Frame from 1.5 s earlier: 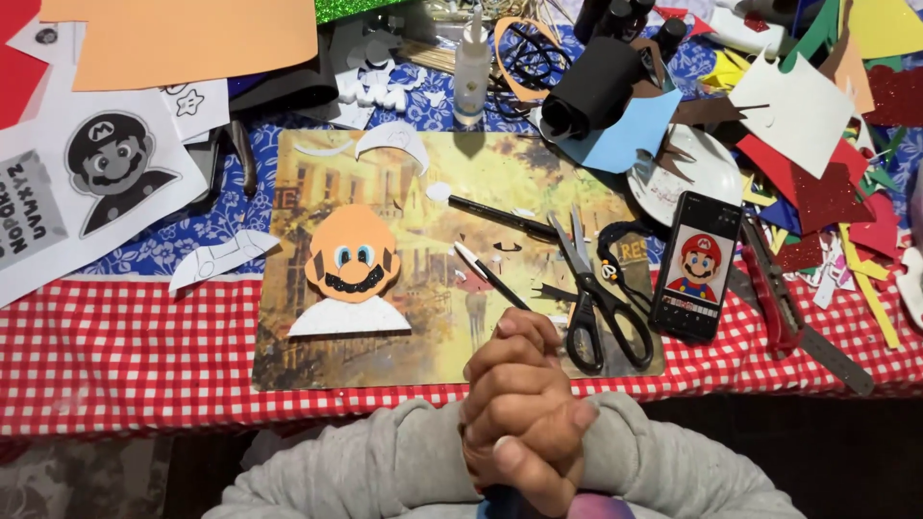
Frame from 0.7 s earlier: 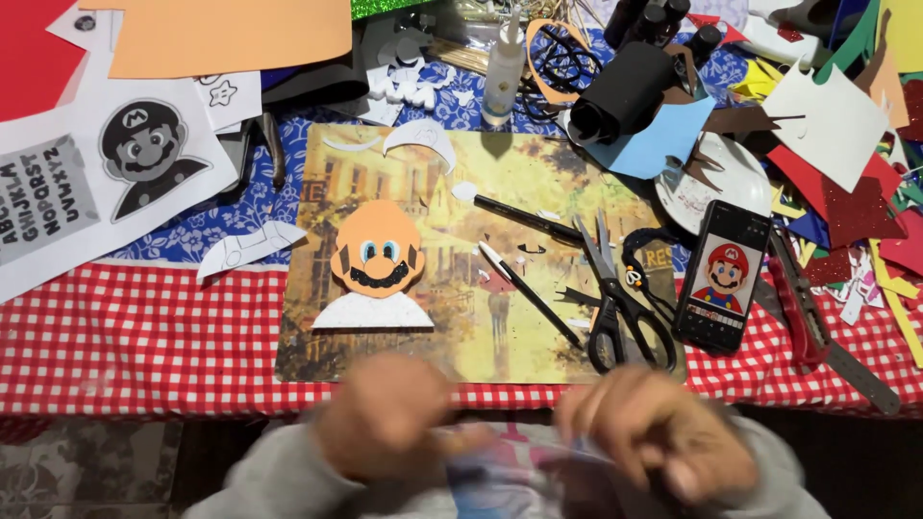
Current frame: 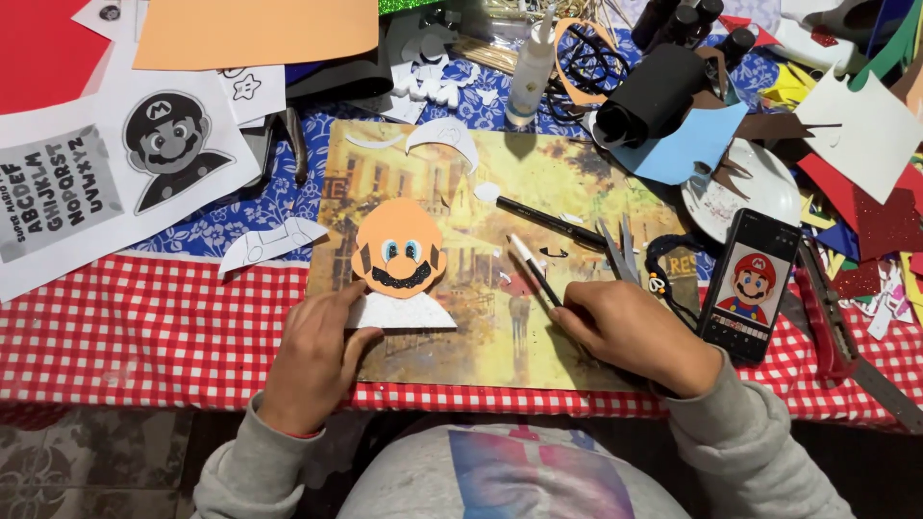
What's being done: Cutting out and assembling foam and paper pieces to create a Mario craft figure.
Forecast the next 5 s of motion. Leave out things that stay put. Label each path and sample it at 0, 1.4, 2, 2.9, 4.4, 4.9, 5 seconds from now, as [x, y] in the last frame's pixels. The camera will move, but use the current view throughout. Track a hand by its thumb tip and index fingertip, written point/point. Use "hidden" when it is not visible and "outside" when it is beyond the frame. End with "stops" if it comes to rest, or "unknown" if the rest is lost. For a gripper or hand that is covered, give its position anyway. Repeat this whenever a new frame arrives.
foam Mario head figure: [398, 265] [391, 280] [486, 347] [411, 312] [273, 242] [253, 272] [241, 276]
black pen with white cap: [539, 278] [619, 264] [627, 447] [705, 354] [639, 280] [632, 283] [651, 291]
left hand: [377, 333]/[360, 284] [318, 338]/[358, 320] [386, 397]/[421, 379] [344, 378]/[355, 350] [254, 331]/[234, 294] [221, 348]/[210, 308] [208, 349]/[197, 310]
right hand: [555, 319]/[578, 315] [577, 270]/[598, 301] [558, 358]/[598, 320] [703, 272]/[700, 296] [602, 259]/[564, 264] [593, 256]/[557, 264] [614, 262]/[576, 265]

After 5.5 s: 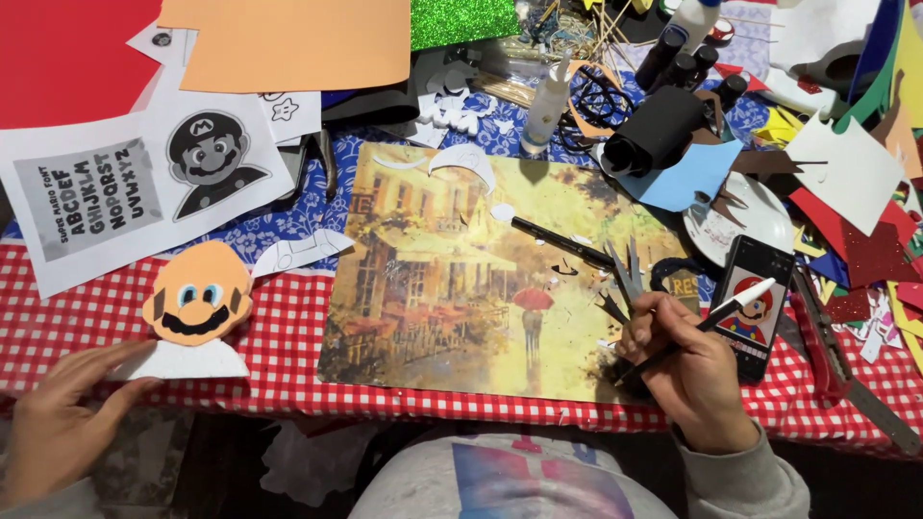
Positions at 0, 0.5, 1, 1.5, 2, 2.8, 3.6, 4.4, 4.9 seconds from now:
foam Mario head figure: [196, 311] [148, 372] [144, 254] [352, 260] [169, 299] [480, 349] [486, 351] [456, 330] [156, 304]
black pen with white cap: [692, 333] [686, 333] [676, 331] [671, 333] [689, 332] [589, 349] [610, 342] [769, 309] [860, 334]
left hand: [147, 384]/[142, 347] [111, 420]/[104, 385] [158, 340]/[181, 305] [316, 329]/[347, 305] [128, 369]/[115, 339] [389, 371]/[425, 373] [400, 375]/[435, 374] [355, 365]/[393, 363] [123, 376]/[86, 335]
right hand: [670, 300]/[641, 305] [661, 299]/[637, 312] [649, 301]/[624, 313] [639, 308]/[615, 320] [668, 300]/[623, 313] [526, 332]/[540, 317] [540, 330]/[580, 304] [714, 260]/[727, 231] unknown

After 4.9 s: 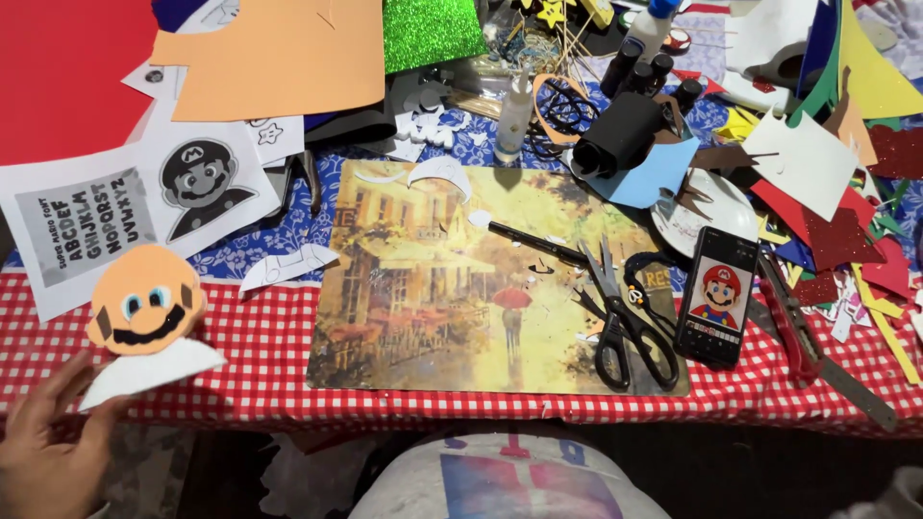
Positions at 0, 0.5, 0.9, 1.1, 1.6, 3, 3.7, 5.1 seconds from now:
foam Mario head figure: [149, 323] [223, 325] stops
black pen with white cap: [819, 318] [894, 335] [824, 251] [869, 258] hidden [622, 405] [626, 400] [592, 400]
red foam square: [786, 213] [786, 213] [790, 221] hidden hidden [484, 333] stops
white foam sheet: [800, 163] [800, 163] [805, 172] [821, 159] [858, 121] [763, 178] stops
red glitter foam piece: [841, 241] [841, 241] [870, 182] [878, 164] [899, 122] [808, 237] stops
black marker: [538, 245] [538, 245] [538, 245] [538, 245] [538, 245] [538, 245] [556, 253] [571, 244]
small white paper circle: [479, 219] [479, 219] [479, 219] [479, 219] [479, 219] [486, 229] hidden [507, 227]
left hand: [119, 396]/[83, 357] [135, 399]/[97, 366] [238, 382]/[220, 347] [254, 380]/[240, 343] [320, 366]/[310, 331] [475, 230]/[476, 226] [504, 248]/[502, 239] [277, 231]/[269, 223]

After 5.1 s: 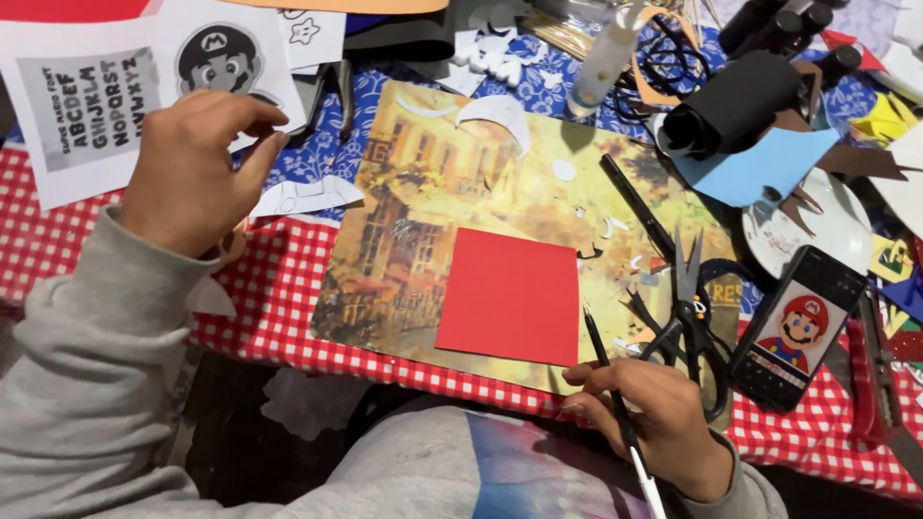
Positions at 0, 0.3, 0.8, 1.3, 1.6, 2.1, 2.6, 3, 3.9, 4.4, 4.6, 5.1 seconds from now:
black pen with white cap: [620, 409] [617, 412] [610, 396] [586, 375] [591, 390] [725, 441] [622, 400] [604, 335] [598, 327] stops
red foam square: [509, 297] [509, 297] [517, 304] [514, 301] [509, 310] [425, 243] [485, 304] stops
white paper shirt template: [306, 196] [306, 196] [306, 196] [306, 196] [306, 196] [306, 196] [306, 196] [306, 196] [165, 171] [369, 240] [380, 243] [370, 254]
left hand: [281, 139]/[271, 127] [290, 154]/[286, 138] [517, 388]/[507, 352] [539, 406]/[539, 353] [540, 406]/[539, 310] [416, 314]/[419, 298] [498, 382]/[509, 353] [484, 390]/[474, 361] [189, 191]/[180, 186] [368, 261]/[368, 246] [370, 268]/[374, 235] [470, 138]/[468, 131]
right hand: [572, 400]/[587, 385] [569, 401]/[582, 387] [564, 391]/[587, 364] [556, 375]/[574, 344] [559, 394]/[574, 365] [719, 377]/[726, 366] [646, 372]/[642, 343] [616, 338]/[593, 302] [600, 331]/[594, 304] [614, 335]/[607, 310] [622, 337]/[616, 312] [623, 342]/[622, 316]

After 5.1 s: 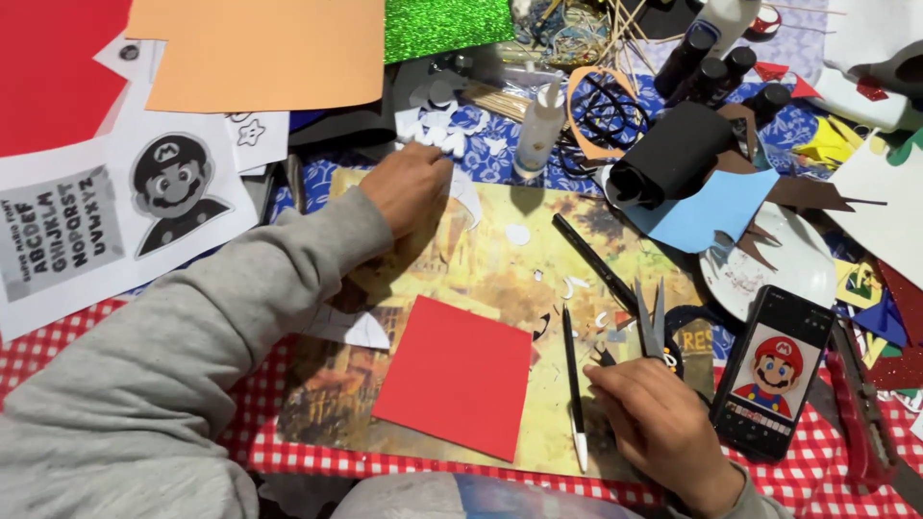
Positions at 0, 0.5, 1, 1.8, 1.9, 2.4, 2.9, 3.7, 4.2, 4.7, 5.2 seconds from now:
gray paper face cutout scrap: [423, 87] [423, 87] [433, 102] [453, 133] [455, 143] [456, 142] [429, 95] [460, 124] stops
folded black foam sheet: [340, 130] [340, 130] hidden hidden hidden hidden hidden [367, 104] [360, 88] [360, 124] [360, 124]
left hand: [436, 191]/[433, 185] [438, 160]/[452, 149] [427, 105]/[421, 83] [452, 119]/[443, 111] [459, 132]/[448, 127] [452, 131]/[451, 129] [415, 93]/[415, 94] [347, 105]/[347, 81] [334, 80]/[346, 63] [457, 217]/[464, 185] [500, 192]/[500, 176]
right hand: [601, 393]/[595, 367] [597, 397]/[590, 366] [605, 394]/[595, 362] [605, 392]/[595, 363] [604, 392]/[596, 363] [603, 392]/[595, 366] [599, 398]/[589, 369] [598, 394]/[589, 366] [596, 395]/[588, 369] [601, 395]/[591, 366] [662, 435]/[645, 400]

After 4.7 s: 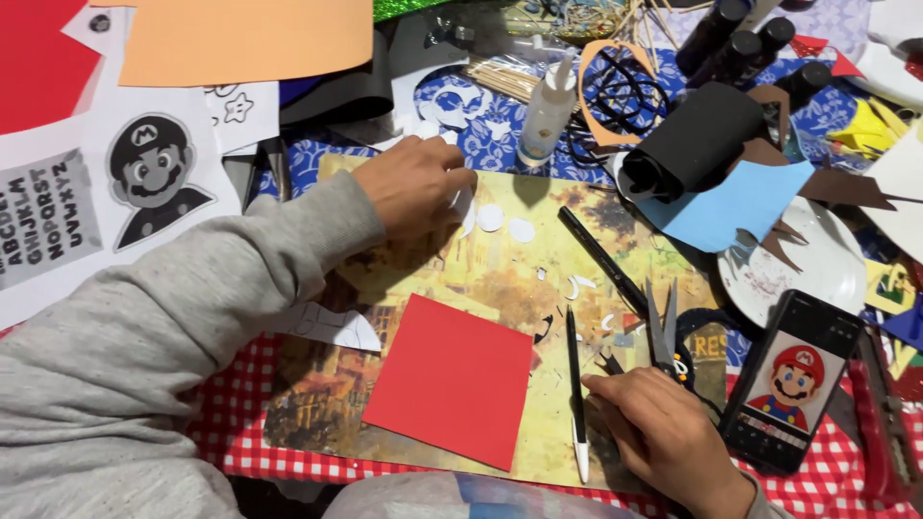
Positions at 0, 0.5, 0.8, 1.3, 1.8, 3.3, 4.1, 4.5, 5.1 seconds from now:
gray paper cap template: hidden hidden hidden [669, 189] [639, 197] [472, 401] [476, 410] [460, 412] [483, 417]
rolled black foam: [692, 140] [692, 140] [670, 180] [712, 138] [712, 156] [698, 187] stops
small jagged black foam scrap: [610, 363] [610, 363] [610, 363] [610, 363] [610, 363] [610, 363] [610, 363] [629, 346] [604, 326]
left hand: [454, 212]/[462, 177] [501, 185]/[502, 167] [623, 211]/[618, 204] [649, 231]/[642, 192] [603, 200]/[611, 188] [488, 402]/[496, 390] [488, 410]/[497, 393] [475, 411]/[484, 394] [498, 416]/[507, 403]
right hand: [602, 408]/[594, 379] [668, 461]/[652, 425] [661, 210]/[675, 135] [749, 132]/[749, 112] [733, 144]/[752, 108] [679, 408]/[689, 388] [663, 435]/[683, 417] [629, 361]/[644, 338] [592, 388]/[608, 368]

